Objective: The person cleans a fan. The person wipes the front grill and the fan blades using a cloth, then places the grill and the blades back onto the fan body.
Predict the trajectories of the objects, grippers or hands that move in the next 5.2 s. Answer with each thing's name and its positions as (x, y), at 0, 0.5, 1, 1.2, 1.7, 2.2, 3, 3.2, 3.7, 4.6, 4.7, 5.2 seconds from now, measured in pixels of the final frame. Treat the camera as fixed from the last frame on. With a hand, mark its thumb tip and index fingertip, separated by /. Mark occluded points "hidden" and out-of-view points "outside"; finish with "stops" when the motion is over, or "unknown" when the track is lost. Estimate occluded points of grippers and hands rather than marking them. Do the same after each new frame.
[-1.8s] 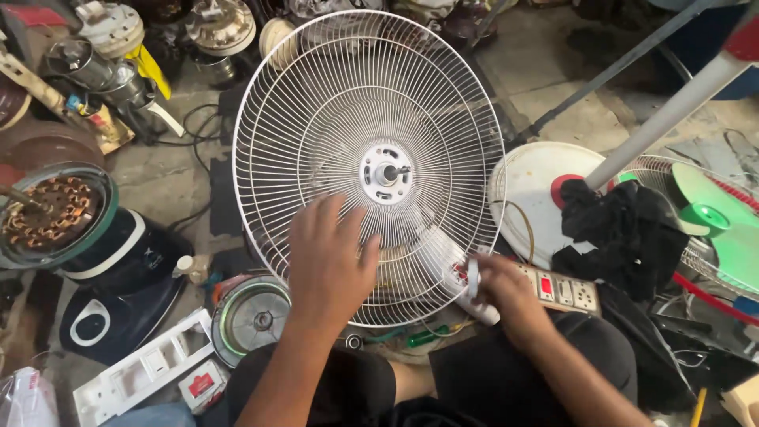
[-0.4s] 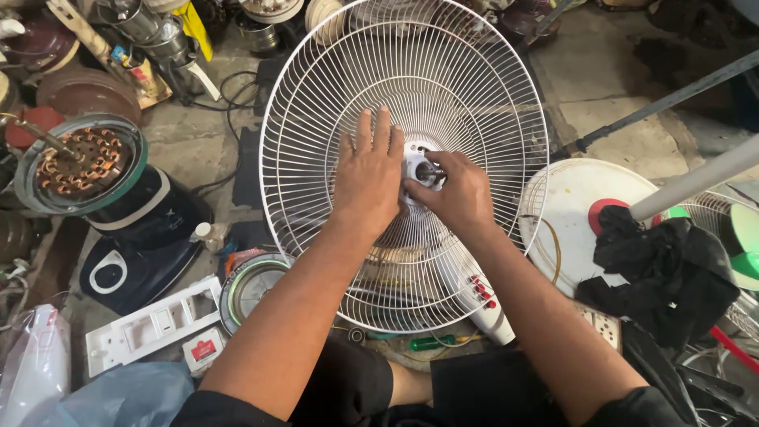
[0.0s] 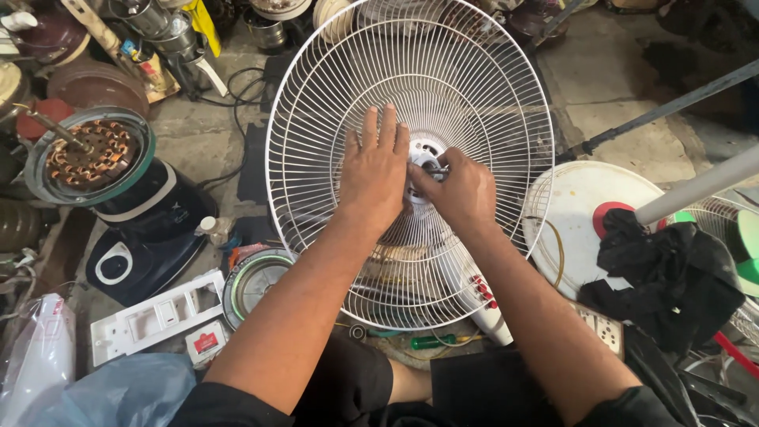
left hand: (394, 191)/(402, 123) (395, 208)/(400, 124) (395, 201)/(400, 123) (390, 196)/(400, 124) (394, 198)/(401, 125) (393, 177)/(392, 122) (398, 178)/(394, 123) (400, 191)/(398, 125) (401, 193)/(399, 125) (408, 217)/(402, 131) (410, 218)/(404, 132) (417, 212)/(406, 134)
right hand: (411, 174)/(443, 167) (425, 184)/(451, 161) (440, 193)/(467, 147) (439, 194)/(465, 147) (430, 197)/(448, 152) (418, 187)/(429, 159) (412, 173)/(437, 165) (415, 171)/(438, 160) (412, 184)/(437, 160) (428, 207)/(419, 160) (431, 204)/(415, 164) (413, 191)/(421, 160)

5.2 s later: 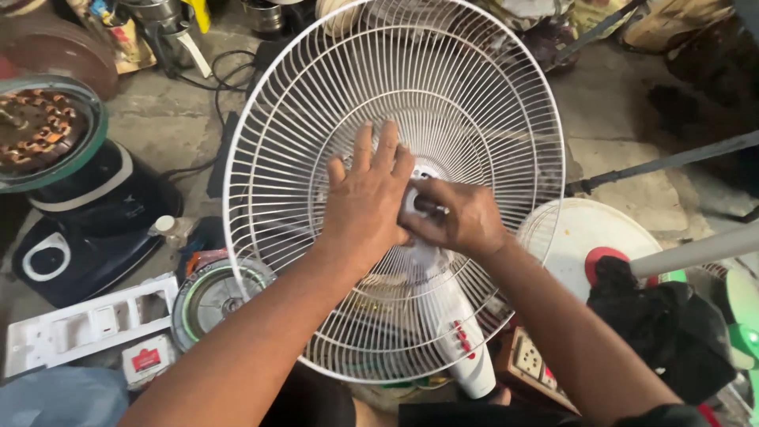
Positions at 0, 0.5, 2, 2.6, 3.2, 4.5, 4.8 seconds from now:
white plastic lock nut: (422, 203) (420, 196) (441, 227) (440, 213) (441, 219) (345, 197) (345, 197)
white fan with wire rear grill: (409, 193) (406, 188) (423, 215) (423, 207) (424, 210) (365, 202) (365, 202)
black cloth: (658, 330) (658, 330) (658, 330) (658, 330) (658, 330) (658, 330) (630, 298)
left hand: (404, 240)/(404, 153) (394, 238)/(405, 150) (257, 137)/(283, 126) (249, 141)/(287, 128) (259, 128)/(288, 115) (391, 346)/(382, 315) (498, 400)/(497, 355)
right hand: (402, 217)/(416, 184) (417, 225)/(409, 181) (420, 219)/(438, 198) (418, 218)/(446, 192) (426, 240)/(421, 198) (594, 282)/(661, 261) (651, 304)/(663, 298)

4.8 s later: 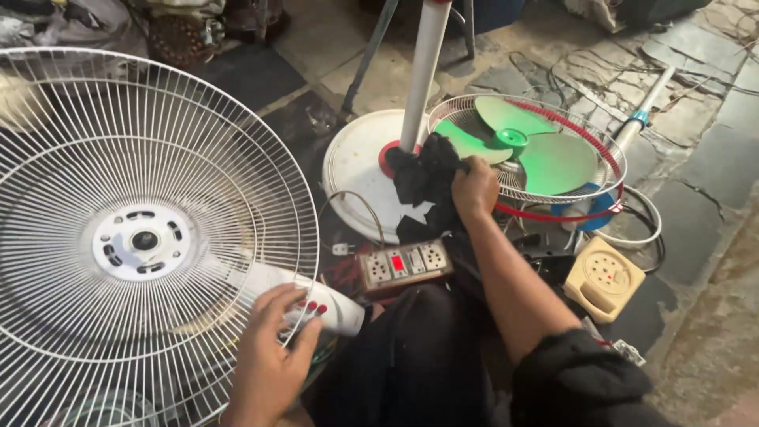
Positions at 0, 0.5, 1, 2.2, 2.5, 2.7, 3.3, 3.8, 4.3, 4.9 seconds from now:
black cloth: (429, 176) (410, 213) (404, 220) (347, 282) (334, 295) (383, 225) (257, 106) (375, 140) (254, 22) (202, 102)
green three-blade fan propeller: (511, 139) (511, 139) (560, 150) (272, 144) (259, 129) (260, 125) (265, 118) (208, 68) (228, 83) (240, 103)
left hand: (322, 318)/(308, 286) (373, 212)/(377, 196) (374, 228)/(374, 205) (239, 165)/(265, 161) (240, 149)/(265, 140) (249, 148)/(258, 134) (272, 152)/(283, 135) (220, 113)/(254, 97) (235, 123)/(226, 92) (250, 140)/(240, 124)
right hand: (456, 170)/(462, 160) (527, 172)/(528, 160) (550, 167)/(555, 167) (399, 171)/(373, 176) (368, 229)/(362, 223) (414, 202)/(421, 183) (329, 118)/(333, 101) (431, 123)/(444, 103) (331, 102)/(329, 75) (287, 114)/(292, 87)

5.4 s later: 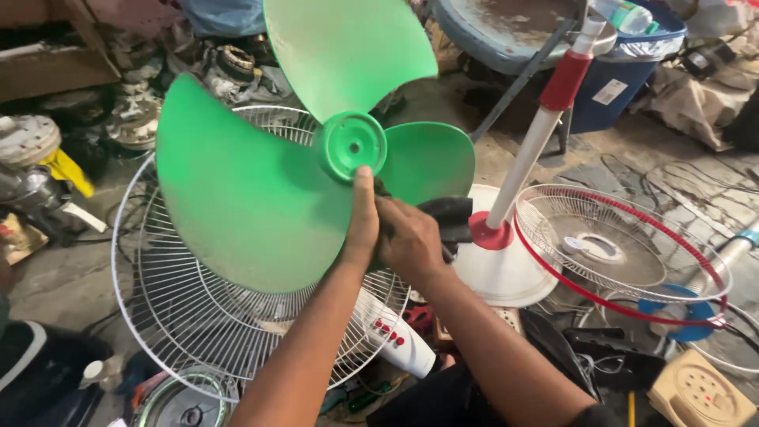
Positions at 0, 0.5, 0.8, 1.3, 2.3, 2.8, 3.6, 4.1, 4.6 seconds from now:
black cloth: (429, 219) (413, 258) (467, 168) (417, 243) (473, 160) (399, 258) (421, 256) (432, 254) (482, 246)
green three-blade fan propeller: (353, 147) (350, 147) (345, 150) (338, 155) (331, 150) (368, 173) (382, 181) (334, 159) (300, 178)
left hand: (360, 174)/(377, 173) (364, 173)/(368, 160) (364, 176)/(388, 165) (354, 179)/(377, 167) (354, 180)/(382, 163) (378, 194)/(399, 188) (382, 198)/(397, 199) (348, 172)/(353, 166) (319, 187)/(340, 168)
right hand: (380, 220)/(372, 196) (429, 221)/(437, 211) (457, 178)/(462, 166) (427, 223)/(436, 207) (467, 171)/(473, 157) (399, 247)/(393, 226) (444, 216)/(422, 206) (445, 247)/(428, 240) (507, 229)/(512, 215)

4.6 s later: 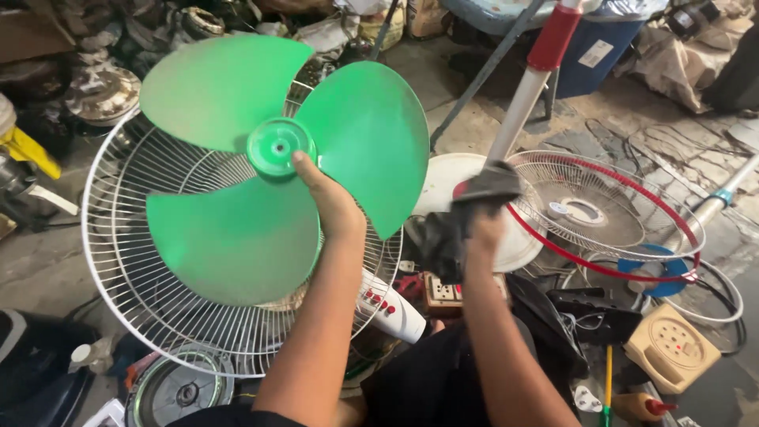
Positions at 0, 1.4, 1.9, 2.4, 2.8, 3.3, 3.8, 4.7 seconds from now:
black cloth: (468, 213) (407, 184) (366, 277) (401, 221) (430, 173) (360, 152) (354, 123) (369, 187)
green three-blade fan propeller: (280, 147) (259, 137) (285, 109) (313, 165) (291, 172) (325, 189) (338, 201) (343, 207)
left hand: (301, 157)/(322, 137) (261, 142)/(306, 114) (290, 141)/(315, 140) (309, 188)/(319, 177) (313, 197)/(302, 172) (320, 208)/(318, 187) (334, 225)/(337, 207) (343, 230)/(343, 218)
right hand: (493, 196)/(499, 182) (397, 236)/(393, 224) (426, 197)/(389, 196) (428, 187)/(394, 197) (398, 197)/(403, 181) (363, 185)/(373, 159) (357, 128)/(373, 104) (365, 136)/(380, 126)

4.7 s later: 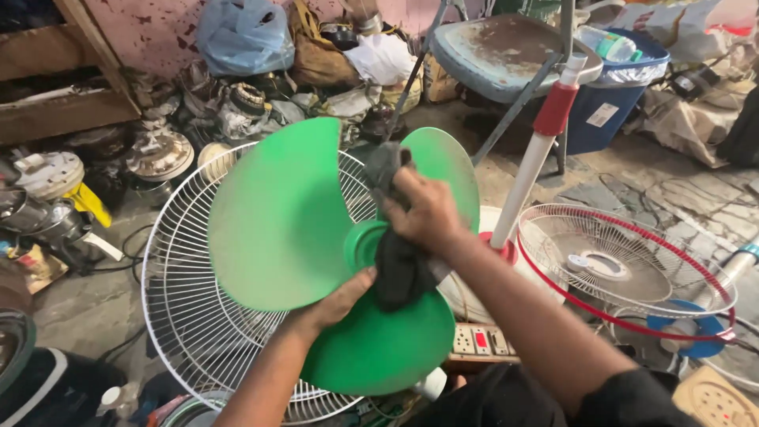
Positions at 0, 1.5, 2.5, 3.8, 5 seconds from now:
black cloth: (397, 231) (464, 184) (388, 191) (378, 235) (351, 252)
green three-blade fan propeller: (374, 249) (367, 254) (375, 263) (380, 240) (409, 239)
left hand: (374, 271)/(373, 260) (369, 273)/(363, 249) (380, 285)/(374, 271) (387, 244)/(379, 206) (344, 248)/(346, 236)
right hand: (394, 187)/(407, 178) (490, 129)/(496, 118) (400, 161)/(401, 139) (392, 218)/(399, 186) (321, 251)/(334, 238)

